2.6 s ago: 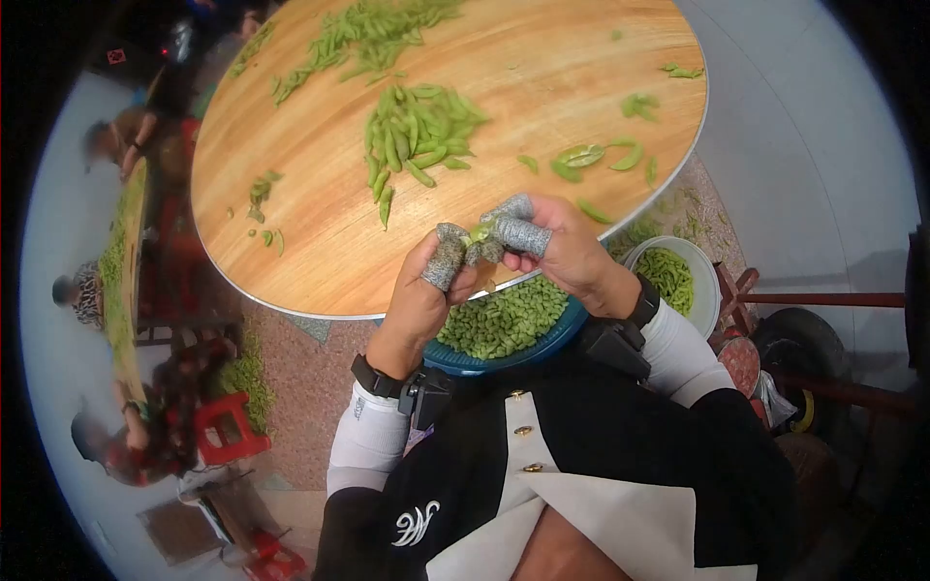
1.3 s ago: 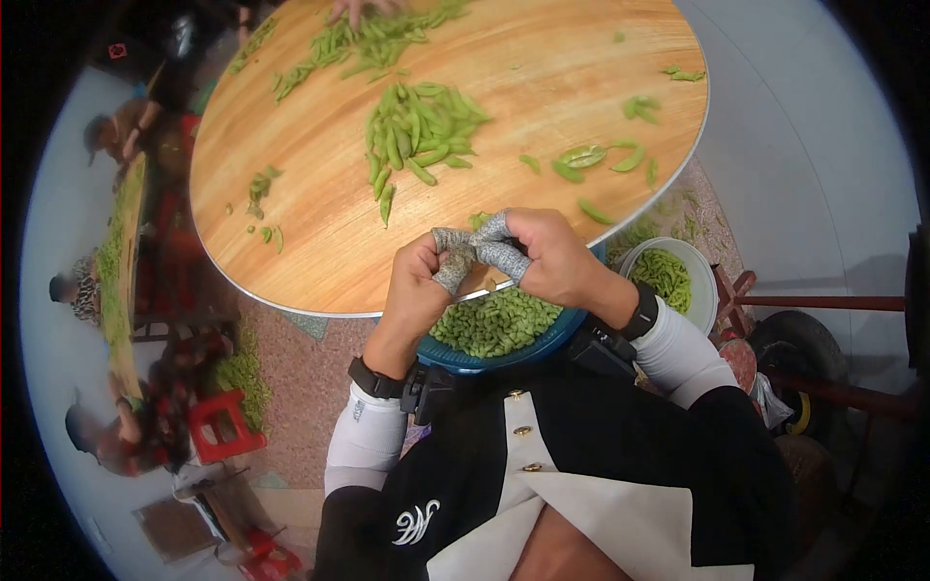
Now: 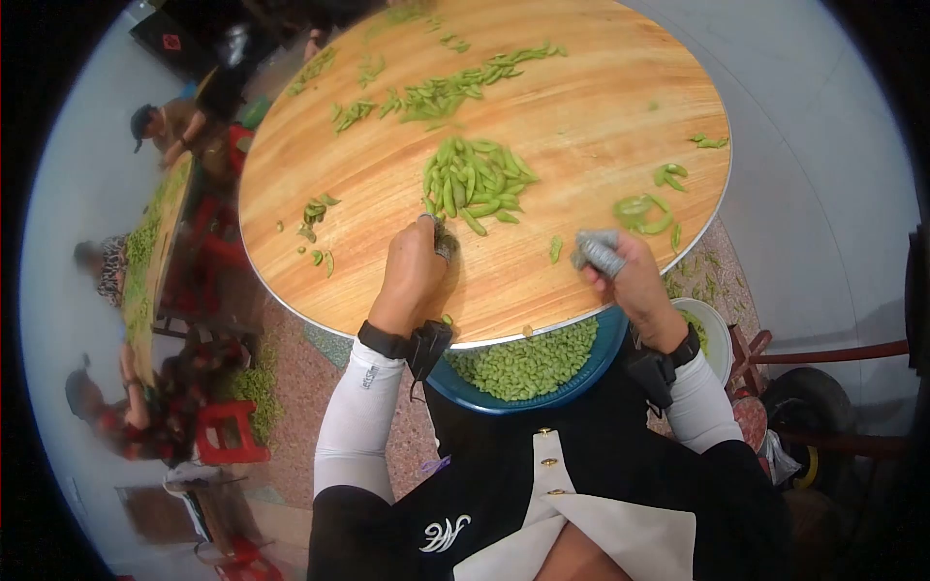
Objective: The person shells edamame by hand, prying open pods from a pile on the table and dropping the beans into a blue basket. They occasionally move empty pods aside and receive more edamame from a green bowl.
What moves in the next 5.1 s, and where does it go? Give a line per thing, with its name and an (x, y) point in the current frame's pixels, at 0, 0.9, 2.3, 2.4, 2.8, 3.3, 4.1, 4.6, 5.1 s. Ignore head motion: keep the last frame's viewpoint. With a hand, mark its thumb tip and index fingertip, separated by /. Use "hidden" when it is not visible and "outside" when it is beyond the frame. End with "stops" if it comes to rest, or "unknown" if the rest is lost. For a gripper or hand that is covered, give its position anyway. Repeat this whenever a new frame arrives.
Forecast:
green edamame pod: (440, 225) (522, 276) (524, 279) (523, 280) (522, 286) (515, 293) (507, 337) hidden hidden
green edamame pod: hidden hidden hidden hidden hidden hidden hidden (476, 227) (488, 261)
left hand: (445, 242)/(431, 230) (483, 258)/(507, 287) (524, 307)/(513, 285) (523, 304)/(510, 287) (504, 283)/(512, 294) (507, 304)/(512, 301) (490, 347)/(494, 334) (489, 236)/(464, 226) (462, 253)/(461, 247)
right hand: (590, 244)/(582, 241) (552, 282)/(551, 275) (533, 291)/(530, 294) (530, 292)/(527, 292) (532, 296)/(530, 294) (528, 309)/(527, 303) (517, 329)/(503, 313) (632, 234)/(627, 224) (546, 276)/(539, 271)

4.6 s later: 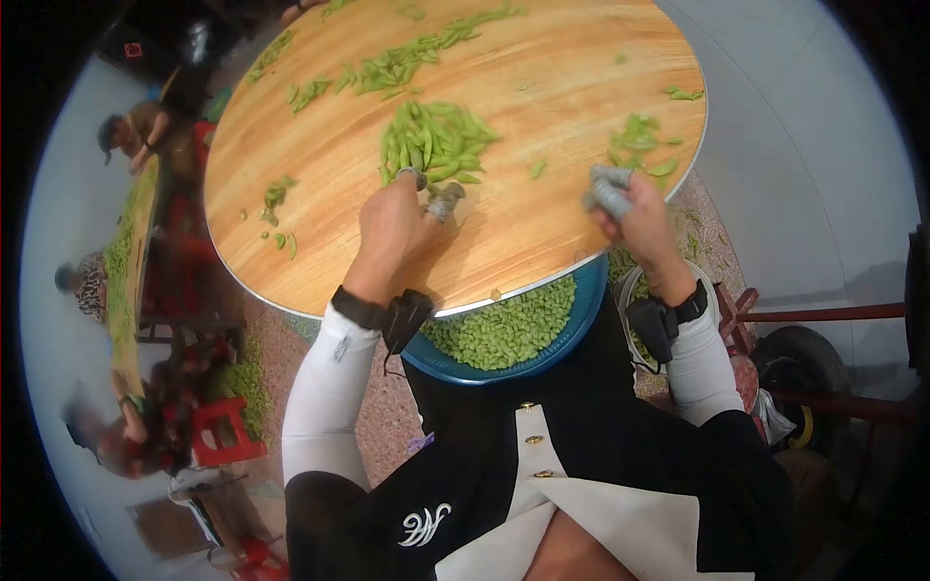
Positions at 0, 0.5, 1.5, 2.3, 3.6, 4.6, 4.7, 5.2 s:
green edamame pod: (432, 190) (448, 225) (459, 210) (479, 237) (474, 236) (479, 236) (479, 234) (462, 243)
left hand: (447, 198)/(419, 191) (420, 219)/(419, 213) (446, 219)/(438, 220) (468, 256)/(460, 246) (440, 230)/(459, 250) (460, 233)/(456, 227) (466, 238)/(463, 230) (456, 250)/(452, 235)
right hand: (601, 186)/(595, 176) (508, 235)/(500, 231) (527, 226)/(518, 228) (493, 246)/(484, 248) (487, 243)/(480, 246) (490, 230)/(483, 225) (488, 230)/(481, 225) (467, 235)/(467, 238)

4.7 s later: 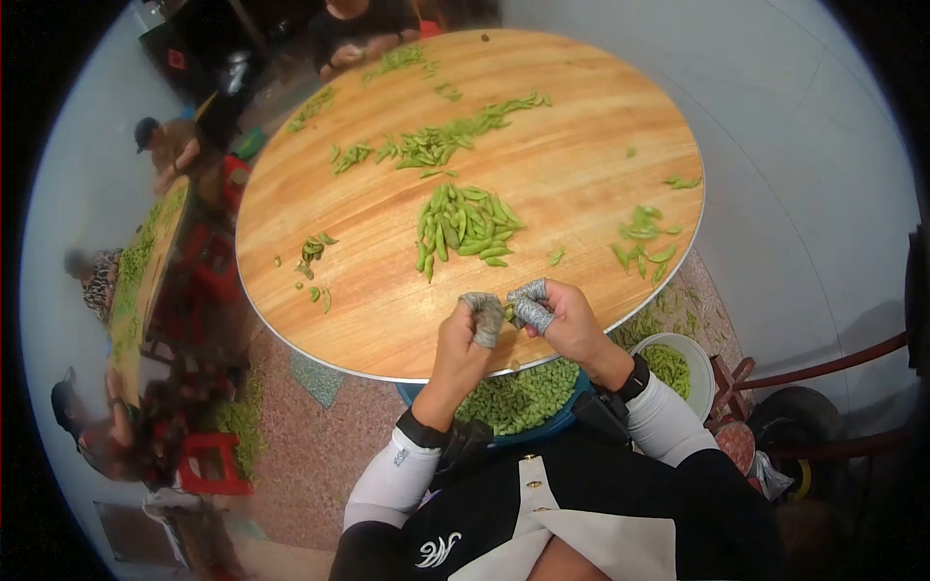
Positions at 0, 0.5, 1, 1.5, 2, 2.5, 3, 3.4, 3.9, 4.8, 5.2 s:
green edamame pod: (509, 311) (502, 314) (488, 310) (471, 298) (486, 298) (485, 293) (480, 295) (475, 302) (471, 295) (471, 285) (552, 248)
left hand: (499, 314)/(496, 307) (489, 323)/(487, 311) (472, 322)/(472, 314) (452, 299)/(454, 303) (476, 310)/(472, 300) (470, 307)/(467, 304) (462, 297)/(464, 300) (456, 296)/(454, 299) (449, 297)/(447, 299) (470, 299)/(465, 295) (479, 325)/(480, 311)
right hand: (517, 308)/(511, 304) (501, 312)/(500, 314) (482, 314)/(478, 314) (467, 293)/(463, 293) (478, 299)/(475, 302) (475, 297)/(470, 298) (476, 298)/(470, 297) (475, 302)/(472, 298) (483, 301)/(478, 282) (477, 302)/(476, 294) (562, 262)/(561, 251)

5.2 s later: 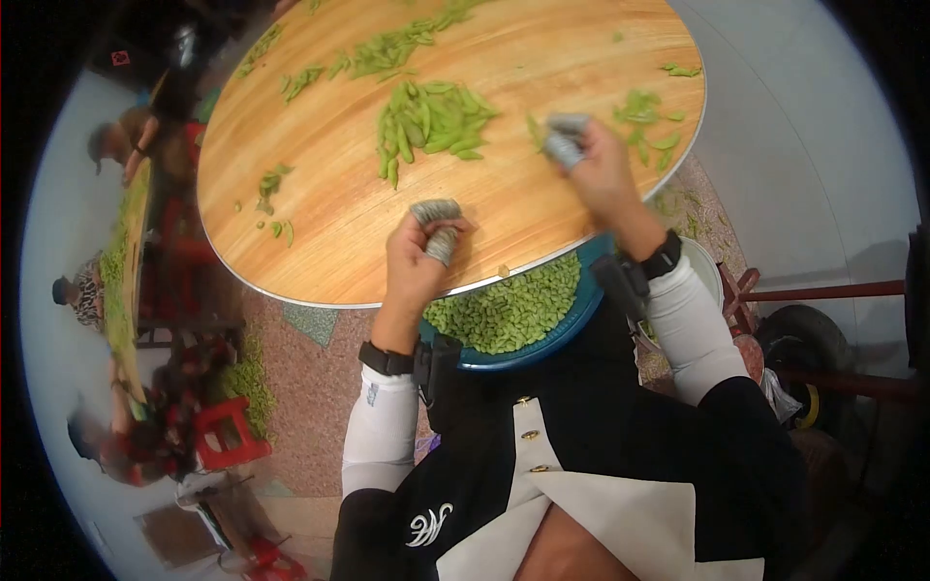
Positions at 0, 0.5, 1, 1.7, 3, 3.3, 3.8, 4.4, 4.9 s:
green edamame pod: (535, 134) (565, 125) stops
green edamame pod: hidden hidden (402, 157) (423, 142) (436, 120) (422, 119) (432, 115) (439, 134) (424, 122)
left hand: (454, 228)/(453, 211) (421, 199)/(419, 181) (392, 171)/(385, 169) (414, 161)/(423, 154) (423, 138)/(432, 130) (410, 120)/(419, 132) (424, 128)/(431, 129) (429, 137)/(432, 126) (422, 127)/(433, 126)
right hand: (548, 144)/(546, 134) (520, 178)/(517, 168) (522, 181)/(519, 170) (479, 156)/(476, 168) (449, 120)/(448, 125) (443, 115)/(439, 119) (445, 118)/(444, 125) (441, 125)/(443, 131) (440, 131)/(444, 131)

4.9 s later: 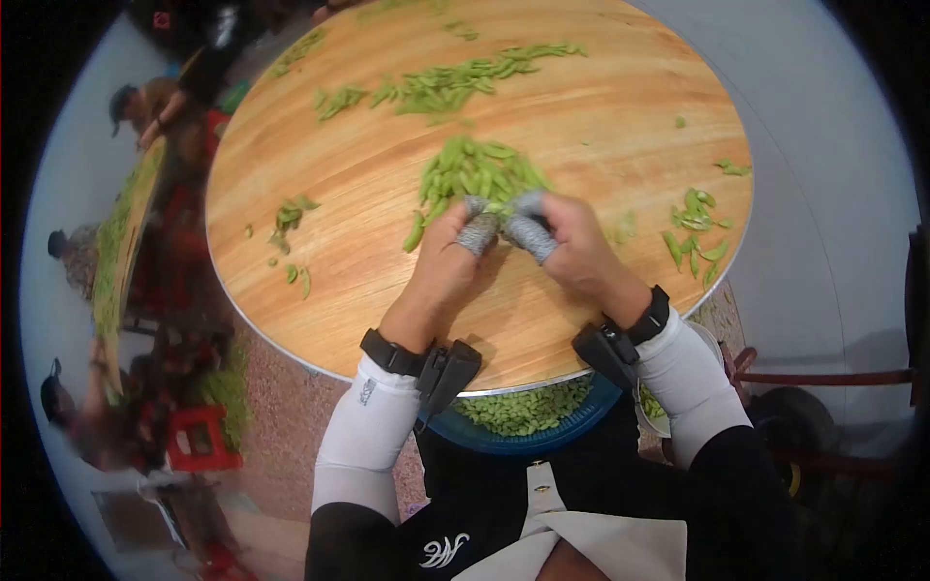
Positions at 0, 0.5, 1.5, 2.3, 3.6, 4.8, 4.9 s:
green edamame pod: (497, 209) (496, 213) (496, 215) (484, 230) (645, 175) stops
green edamame pod: hidden hidden hidden hidden (500, 213) (513, 196) (513, 195)
left hand: (494, 215)/(505, 215) (499, 224)/(506, 218) (493, 221)/(500, 219) (491, 236)/(503, 221) (484, 225)/(485, 211) (508, 229)/(505, 209) (507, 227)/(506, 211)
right hand: (514, 225)/(517, 224) (520, 217)/(510, 212) (522, 214)/(514, 220) (510, 233)/(504, 227) (550, 178)/(545, 177) (527, 205)/(523, 214) (526, 206)/(523, 214)

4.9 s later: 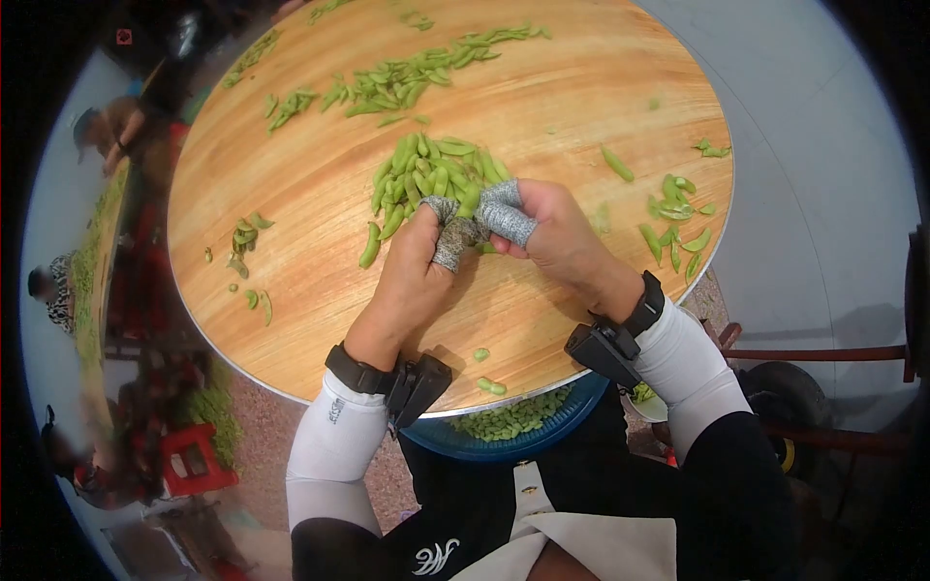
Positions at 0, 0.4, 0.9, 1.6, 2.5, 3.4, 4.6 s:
green edamame pod: (469, 202) (469, 210) (476, 206) (469, 212) (479, 220) (469, 224) (547, 141)
left hand: (465, 238)/(463, 219) (485, 239)/(473, 216) (460, 234)/(464, 239) (460, 230)/(460, 220) (467, 231)/(467, 226) (457, 233)/(460, 219) (496, 276)/(498, 259)
right hand: (485, 214)/(481, 222) (482, 214)/(482, 222) (489, 217)/(483, 218) (485, 226)/(482, 230) (495, 206)/(486, 211) (491, 209)/(486, 211) (563, 147)/(559, 139)

